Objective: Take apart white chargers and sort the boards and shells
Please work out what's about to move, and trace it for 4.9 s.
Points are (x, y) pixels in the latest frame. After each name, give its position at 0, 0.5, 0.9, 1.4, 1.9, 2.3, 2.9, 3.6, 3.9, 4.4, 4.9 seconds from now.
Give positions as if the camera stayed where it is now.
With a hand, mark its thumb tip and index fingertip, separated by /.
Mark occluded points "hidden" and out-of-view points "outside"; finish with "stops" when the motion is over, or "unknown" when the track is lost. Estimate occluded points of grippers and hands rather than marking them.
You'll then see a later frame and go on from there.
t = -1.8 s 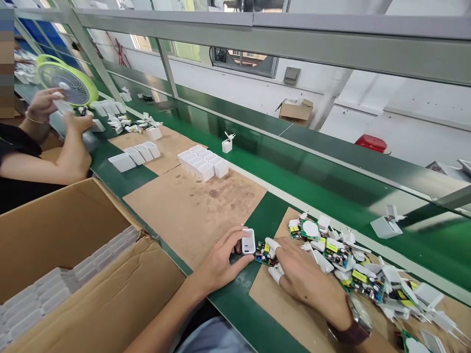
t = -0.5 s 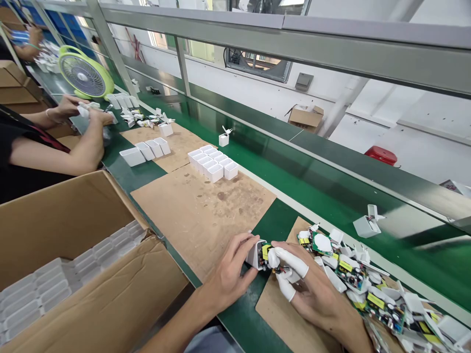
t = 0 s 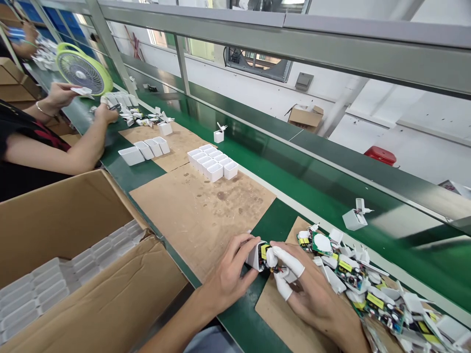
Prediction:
white charger shell: (255, 257) (257, 257) (257, 257) (263, 260) (260, 258) (261, 261) (255, 255) (254, 254) (255, 254) (271, 254) (281, 258)
left hand: (250, 264)/(261, 241) (254, 265)/(262, 240) (255, 264)/(263, 240) (264, 275)/(267, 246) (254, 257)/(254, 232) (262, 281)/(249, 228) (250, 265)/(251, 235) (250, 264)/(251, 234) (249, 263)/(251, 235) (274, 274)/(269, 231) (295, 285)/(284, 232)
right hand: (288, 275)/(273, 249) (287, 275)/(275, 246) (289, 274)/(277, 245) (282, 266)/(273, 241) (273, 271)/(262, 260) (276, 275)/(265, 267) (271, 272)/(262, 254) (271, 274)/(261, 260) (271, 271)/(264, 259) (284, 270)/(275, 251) (288, 261)/(275, 256)

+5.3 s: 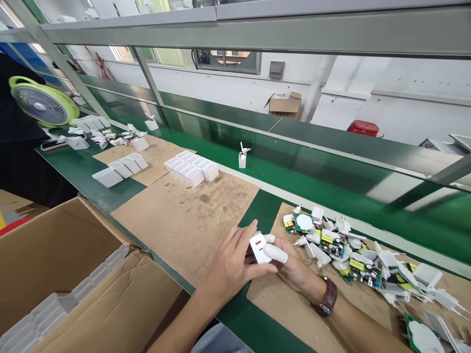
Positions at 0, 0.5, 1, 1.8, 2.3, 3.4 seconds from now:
white charger shell: (260, 248) (256, 247) (243, 255) (240, 244) (249, 238) (253, 244)
left hand: (275, 271)/(261, 222) (267, 265)/(257, 222) (252, 280)/(229, 227) (248, 273)/(225, 225) (249, 251)/(249, 229) (253, 256)/(248, 224)
right hand: (263, 250)/(256, 248) (261, 254)/(257, 240) (256, 264)/(241, 253) (250, 247)/(246, 238) (256, 252)/(250, 238) (260, 242)/(250, 239)

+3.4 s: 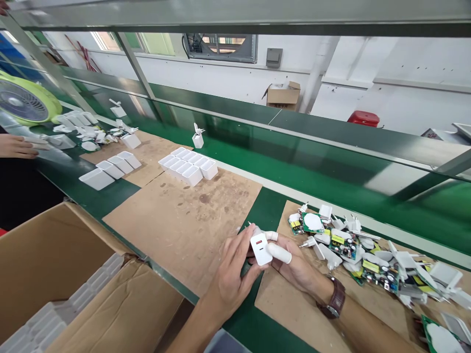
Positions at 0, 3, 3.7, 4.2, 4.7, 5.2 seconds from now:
white charger shell: (261, 249) (250, 249) (256, 251) (256, 257) stops
metal tweezers: hidden (336, 283) (301, 252) (299, 277) (296, 280) (299, 282)
left hand: (260, 261)/(254, 228) (254, 260)/(247, 240) (256, 264)/(248, 237) (259, 269)/(255, 243) stops
right hand: (268, 247)/(256, 243) (316, 292)/(305, 276) (288, 258)/(283, 254) (281, 280)/(267, 266) (280, 278)/(270, 273) (277, 278)/(271, 272)

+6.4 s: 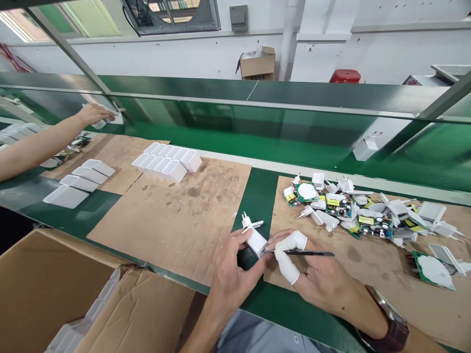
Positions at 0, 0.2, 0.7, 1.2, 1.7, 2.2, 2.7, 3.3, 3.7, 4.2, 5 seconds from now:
metal tweezers: (299, 253) (297, 254) (310, 248) (300, 253) (298, 251) (306, 250) (304, 252) (301, 249) (304, 250) (326, 262) (301, 253)
left hand: (264, 252)/(254, 234) (263, 253)/(254, 233) (260, 248)/(248, 227) (260, 249)/(250, 230) (262, 252)/(254, 231) (261, 249)/(251, 229) (261, 249)/(251, 228) (267, 251)/(258, 232) (260, 245)/(249, 225) stops
right hand: (281, 252)/(275, 260) (281, 255)/(275, 263) (286, 248)/(280, 246) (279, 254)/(275, 254) (281, 252)/(279, 263) (282, 249)/(276, 252) (283, 250)/(275, 252) (289, 253)/(285, 265) (288, 253)/(277, 247) (299, 260)/(293, 251) (283, 253)/(273, 250)

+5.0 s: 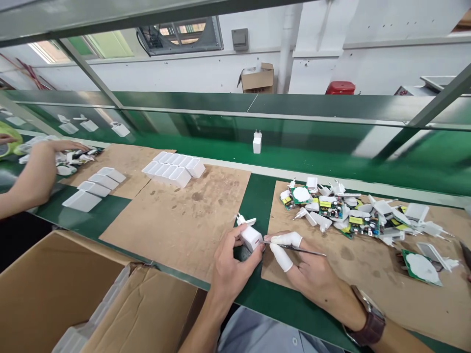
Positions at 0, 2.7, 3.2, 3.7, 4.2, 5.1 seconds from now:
white charger shell: (251, 238) hidden hidden (257, 231) (235, 248) (235, 233)
metal tweezers: (294, 248) outside outside hidden hidden hidden
right hand: (277, 248)/(268, 246) (468, 270)/(447, 250) (463, 260)/(445, 243) (463, 260)/(453, 240) (301, 241)/(282, 229) (262, 235)/(255, 219)

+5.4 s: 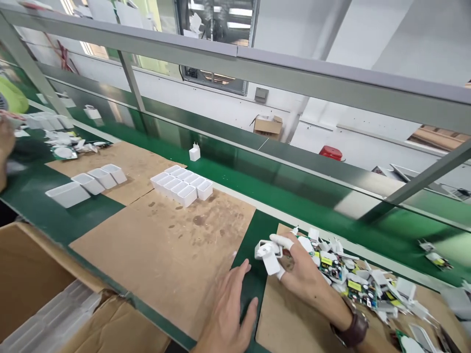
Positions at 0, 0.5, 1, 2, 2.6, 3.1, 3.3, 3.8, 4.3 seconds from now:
white charger shell: (268, 253) (301, 198) (303, 191) stops
white charger shell: (205, 189) (205, 189) (205, 189) (204, 190) (247, 242) (259, 246) (264, 245) (263, 250) (263, 250)
circuit board with white plug cap: (300, 240) (300, 240) (300, 240) (300, 240) (294, 240) (313, 223) (314, 239) (271, 260) (269, 256)
right hand: (273, 257)/(268, 238) (297, 192)/(300, 189) (274, 231)/(268, 222) (253, 271)/(241, 265) (302, 250)/(296, 250) (327, 230)/(321, 228) (332, 225)/(325, 251) (285, 288)/(270, 250) (295, 275)/(299, 246)

